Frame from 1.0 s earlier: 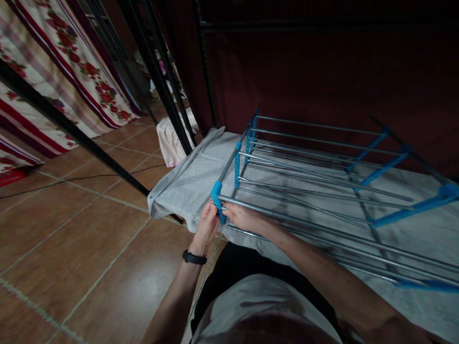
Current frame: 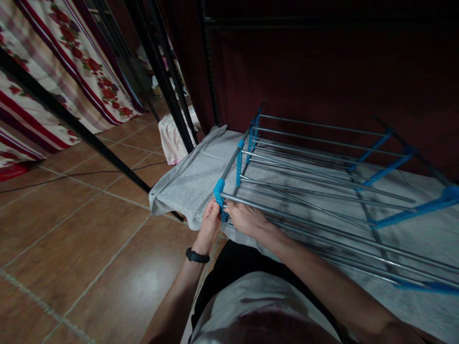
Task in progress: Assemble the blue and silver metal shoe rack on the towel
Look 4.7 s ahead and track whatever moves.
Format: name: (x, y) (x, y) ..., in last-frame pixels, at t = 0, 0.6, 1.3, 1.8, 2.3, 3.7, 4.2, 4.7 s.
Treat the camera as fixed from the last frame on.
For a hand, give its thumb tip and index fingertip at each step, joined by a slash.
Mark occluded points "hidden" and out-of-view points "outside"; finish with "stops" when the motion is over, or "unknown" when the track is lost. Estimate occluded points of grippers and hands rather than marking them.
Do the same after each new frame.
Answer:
left hand: (218, 203)/(223, 199) (218, 202)/(223, 198) (217, 203)/(223, 200) (218, 203)/(223, 202) (218, 203)/(224, 202) (218, 211)/(219, 203) (231, 223)/(229, 213) (229, 216)/(228, 209)

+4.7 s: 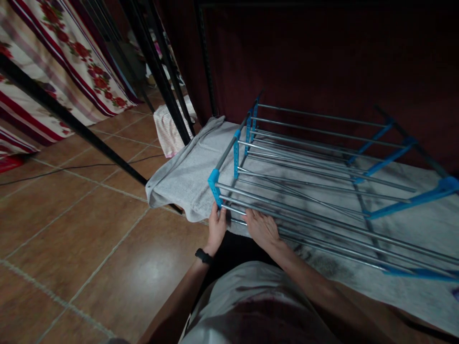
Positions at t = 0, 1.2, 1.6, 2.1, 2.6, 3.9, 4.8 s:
left hand: (225, 207)/(224, 201) (225, 206)/(225, 202) (225, 206)/(224, 202) (225, 206)/(225, 201) (220, 221)/(221, 207) (225, 216)/(226, 211) (224, 215)/(227, 212)
right hand: (244, 217)/(247, 217) (244, 216)/(247, 217) (244, 215)/(246, 216) (242, 214)/(244, 213) (248, 228)/(245, 222) (241, 219)/(241, 219) unknown

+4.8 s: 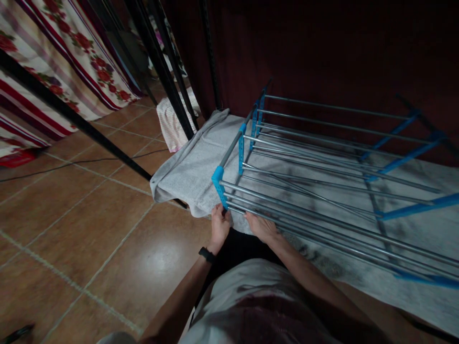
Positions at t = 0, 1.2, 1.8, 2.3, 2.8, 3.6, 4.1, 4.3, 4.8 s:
blue and silver metal shoe rack: (316, 180) (315, 180) (316, 180) (307, 171) (301, 169) (308, 164) (308, 163) (309, 164) (304, 168)

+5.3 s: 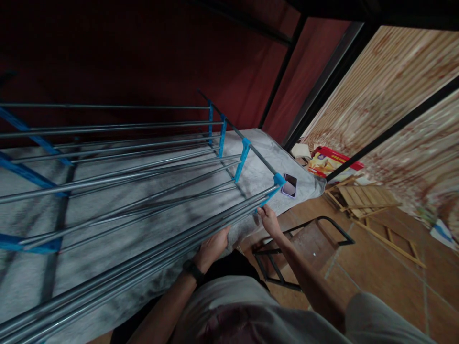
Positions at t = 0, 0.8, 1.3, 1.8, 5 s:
blue and silver metal shoe rack: (161, 185) (163, 186) (163, 186) (163, 185) (173, 192)

